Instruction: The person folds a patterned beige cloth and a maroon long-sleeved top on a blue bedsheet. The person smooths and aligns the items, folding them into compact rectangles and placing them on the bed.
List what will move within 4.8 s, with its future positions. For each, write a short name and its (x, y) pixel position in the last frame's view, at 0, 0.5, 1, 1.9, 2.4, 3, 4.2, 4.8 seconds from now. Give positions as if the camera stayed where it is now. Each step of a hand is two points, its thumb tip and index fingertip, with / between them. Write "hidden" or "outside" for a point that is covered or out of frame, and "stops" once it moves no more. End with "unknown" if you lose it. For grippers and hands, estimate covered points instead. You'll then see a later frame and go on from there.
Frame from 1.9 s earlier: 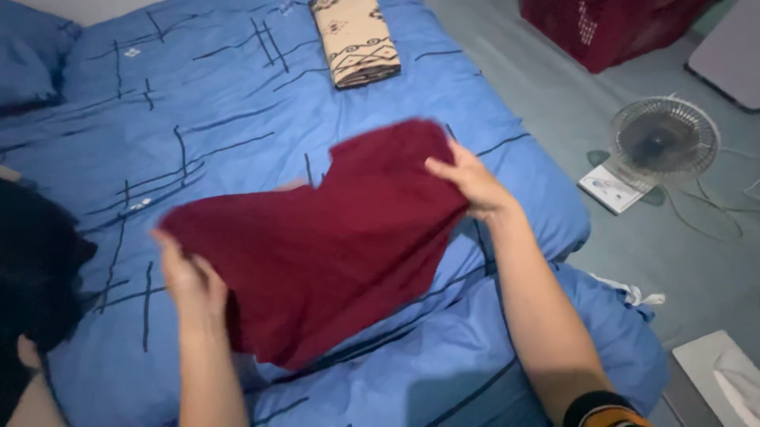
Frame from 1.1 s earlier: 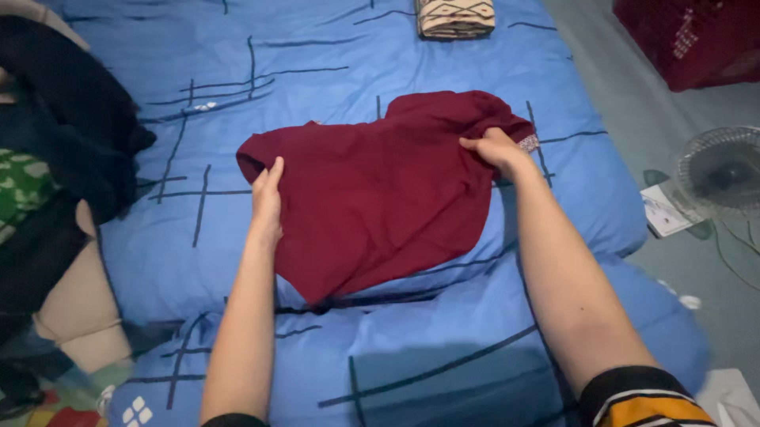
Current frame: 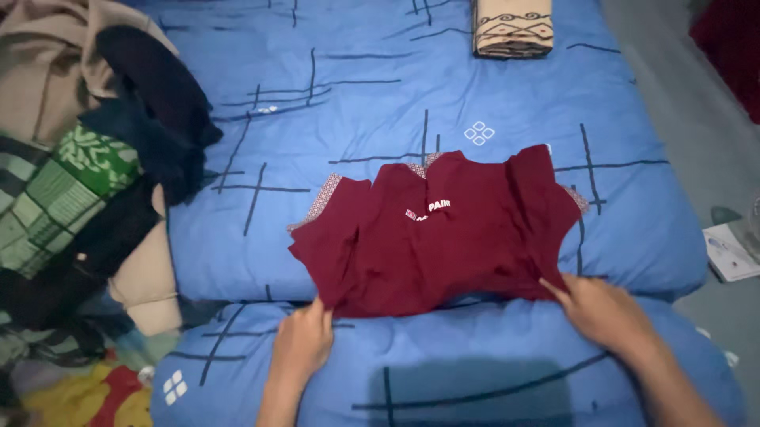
maroon long-sleeved top: (437, 237) (424, 231) (405, 225) (406, 177) (406, 181) (423, 190) (402, 198) (405, 179)
blue bolster pillow: (445, 370) (422, 345) (394, 343) (406, 352) stops
left hand: (328, 306)/(327, 295) (309, 262)/(312, 246) (279, 264)/(280, 254) (344, 108)/(344, 113) (351, 141)/(341, 146) (357, 150)/(346, 155) (356, 182)/(342, 169) (336, 180)/(337, 165)
right hand: (548, 288)/(548, 279) (546, 216)/(558, 210) (522, 218)/(545, 219) (489, 83)/(476, 100) (531, 136)/(511, 137) (560, 154)/(527, 147) (470, 197)/(461, 171) (482, 161)/(517, 115)

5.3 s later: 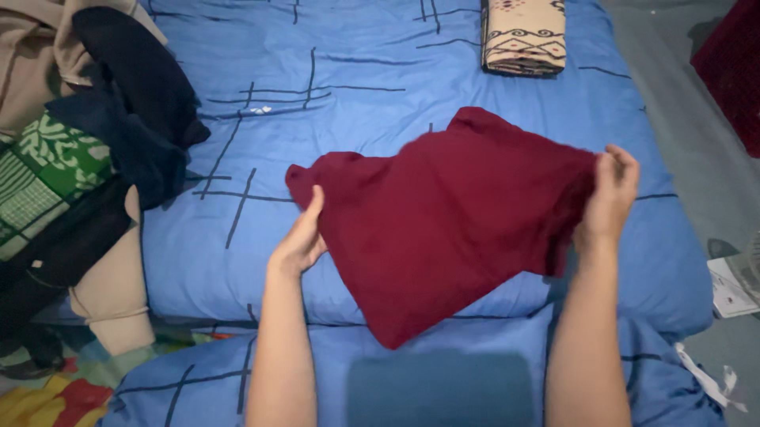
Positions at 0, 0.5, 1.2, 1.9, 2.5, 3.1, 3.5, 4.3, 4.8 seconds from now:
maroon long-sleeved top: (445, 219) (423, 232) (473, 174) (478, 174) (487, 183) (489, 194) (484, 197) (490, 179) (474, 193)
left hand: (319, 192)/(345, 192) (339, 202)/(337, 169) (307, 183)/(304, 174) (390, 191)/(395, 173) (457, 230)/(440, 233) (443, 213)/(425, 214) (410, 201)/(412, 193) (424, 198)/(428, 190) (371, 191)/(390, 186)
right hand: (606, 152)/(612, 141) (492, 232)/(497, 239) (621, 184)/(658, 176) (473, 177)/(479, 143) (484, 162)/(476, 159) (458, 223)/(461, 222) (446, 223)/(446, 214) (541, 183)/(541, 172) (431, 225)/(428, 214)

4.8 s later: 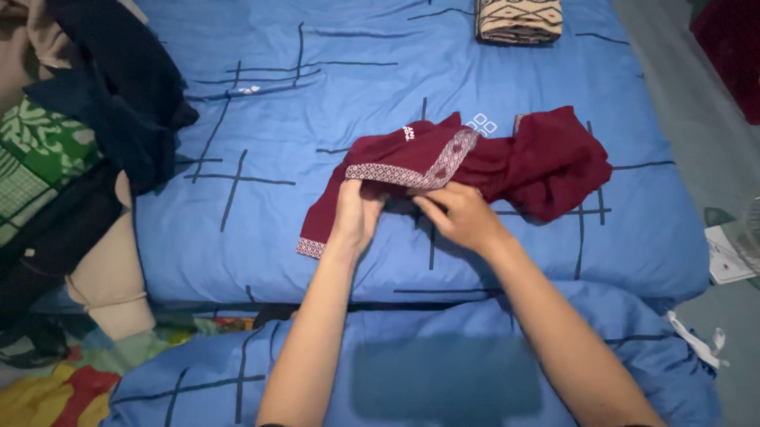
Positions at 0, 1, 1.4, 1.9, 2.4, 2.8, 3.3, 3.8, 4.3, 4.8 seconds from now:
maroon long-sleeved top: (463, 168) (486, 174) (490, 164) (485, 177) (497, 173) (507, 166) (512, 153) (516, 160) (506, 162) (487, 183)
blue bolster pillow: (410, 368) (410, 368) (410, 368) (410, 368) (410, 368) (410, 368) (429, 378) (424, 373) (403, 356) (403, 356)
left hand: (360, 170)/(378, 164) (445, 222)/(439, 194) (428, 217)/(432, 199) (454, 235)/(444, 208) (442, 216)/(447, 185) (494, 249)/(496, 210) (294, 358)/(288, 353) (332, 267)/(327, 263) (479, 218)/(478, 204) (378, 165)/(381, 154)
right hand: (421, 202)/(417, 192) (509, 164)/(483, 149) (523, 153)/(501, 136) (489, 155)/(491, 140) (450, 181)/(455, 160) (541, 135)/(527, 121) (538, 129)/(521, 112) (559, 97)/(541, 72) (528, 147)/(521, 129) (428, 194)/(421, 175)

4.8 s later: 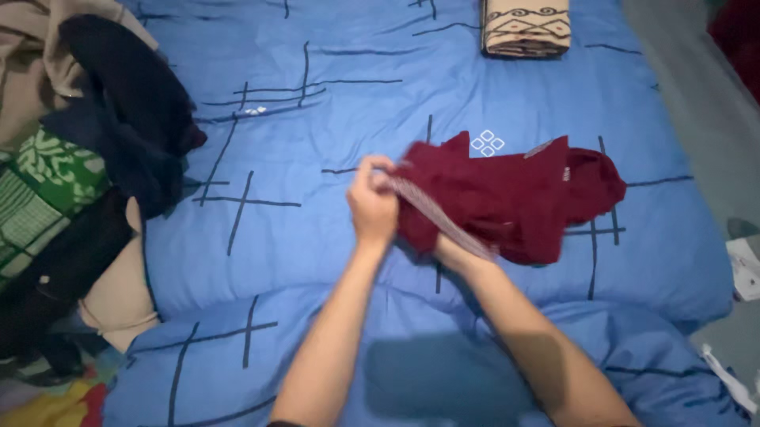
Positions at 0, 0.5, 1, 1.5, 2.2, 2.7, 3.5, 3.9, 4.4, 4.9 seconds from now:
maroon long-sleeved top: (499, 199) (493, 189) (485, 185) (498, 177) (447, 210) (457, 206) (462, 202) (455, 206) stops
left hand: (387, 181)/(389, 170) (397, 209)/(378, 159) (345, 197)/(357, 205) (358, 177)/(383, 188) (338, 161)/(360, 162) (371, 188)/(363, 170) (396, 218)/(380, 156) (366, 186)/(381, 172) (362, 183)/(372, 162) (398, 218)/(378, 164)
right hand: (437, 210)/(430, 190) (628, 140)/(640, 118) (629, 145)/(625, 142) (638, 137)/(661, 132) (639, 153)/(670, 142) (456, 198)/(448, 182) (547, 152)/(555, 140) (435, 212)/(438, 199) (433, 216)/(424, 211) (452, 188)/(444, 168)

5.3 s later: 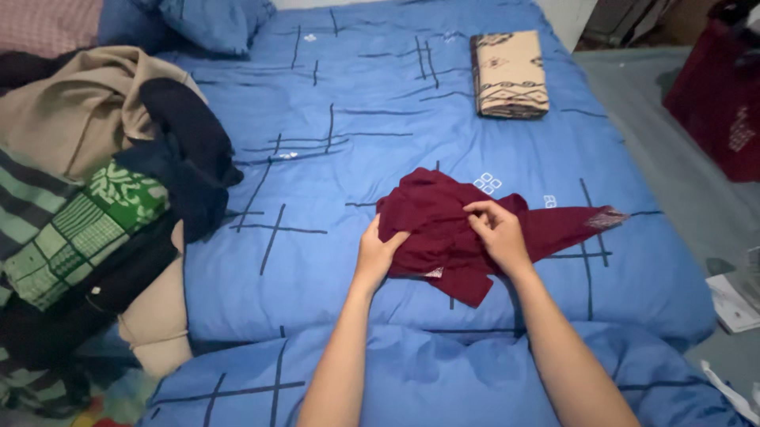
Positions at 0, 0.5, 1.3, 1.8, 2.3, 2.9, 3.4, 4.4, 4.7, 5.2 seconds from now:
maroon long-sleeved top: (457, 231) (455, 228) (448, 165) (455, 187) (447, 175) (447, 190) (462, 189) (466, 201) (466, 194) (474, 204)
left hand: (406, 233)/(401, 211) (383, 219)/(381, 211) (399, 147)/(406, 143) (412, 175)/(414, 175) (419, 231)/(410, 208) (415, 243)/(403, 221) (410, 242)/(420, 219) (442, 243)/(432, 251) (399, 227)/(411, 214) (453, 254)/(428, 227)
right hand: (469, 219)/(465, 211) (470, 213)/(472, 200) (487, 124)/(484, 119) (464, 156)/(464, 156) (462, 207)/(461, 180) (463, 228)/(468, 203) (471, 220)/(469, 209) (447, 255)/(468, 208) (473, 221)/(480, 216) (509, 202)/(513, 210)

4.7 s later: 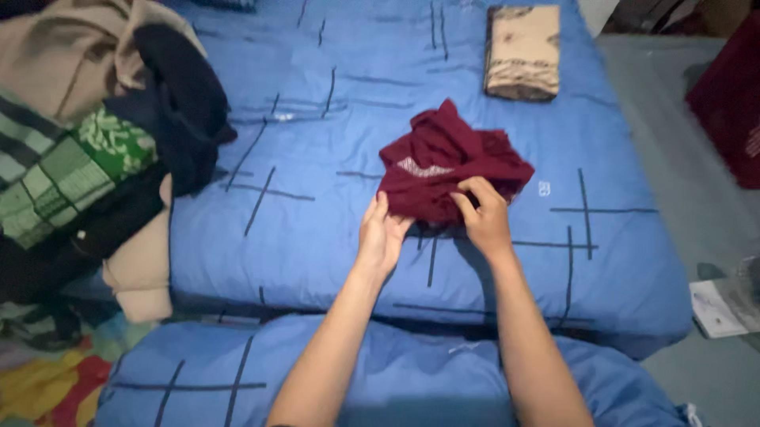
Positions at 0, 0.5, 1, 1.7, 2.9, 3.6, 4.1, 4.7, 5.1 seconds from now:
maroon long-sleeved top: (451, 166) (460, 177) (456, 192) (457, 200) (455, 199) (455, 188) (456, 192) (464, 192) (465, 187)
left hand: (380, 195)/(394, 184) (434, 228)/(413, 199) (374, 200)/(382, 191) (376, 202)/(383, 195) (385, 197)/(389, 185) (404, 193)/(389, 174) (452, 190)/(438, 196) (389, 184)/(397, 200) (410, 211)/(419, 202)
right hand: (456, 195)/(464, 190) (495, 177)/(499, 186) (533, 175)/(528, 178) (438, 232)/(441, 215) (432, 242)/(438, 219) (502, 180)/(508, 174) (466, 206)/(474, 193) (538, 182)/(540, 177) (491, 197)/(488, 188)

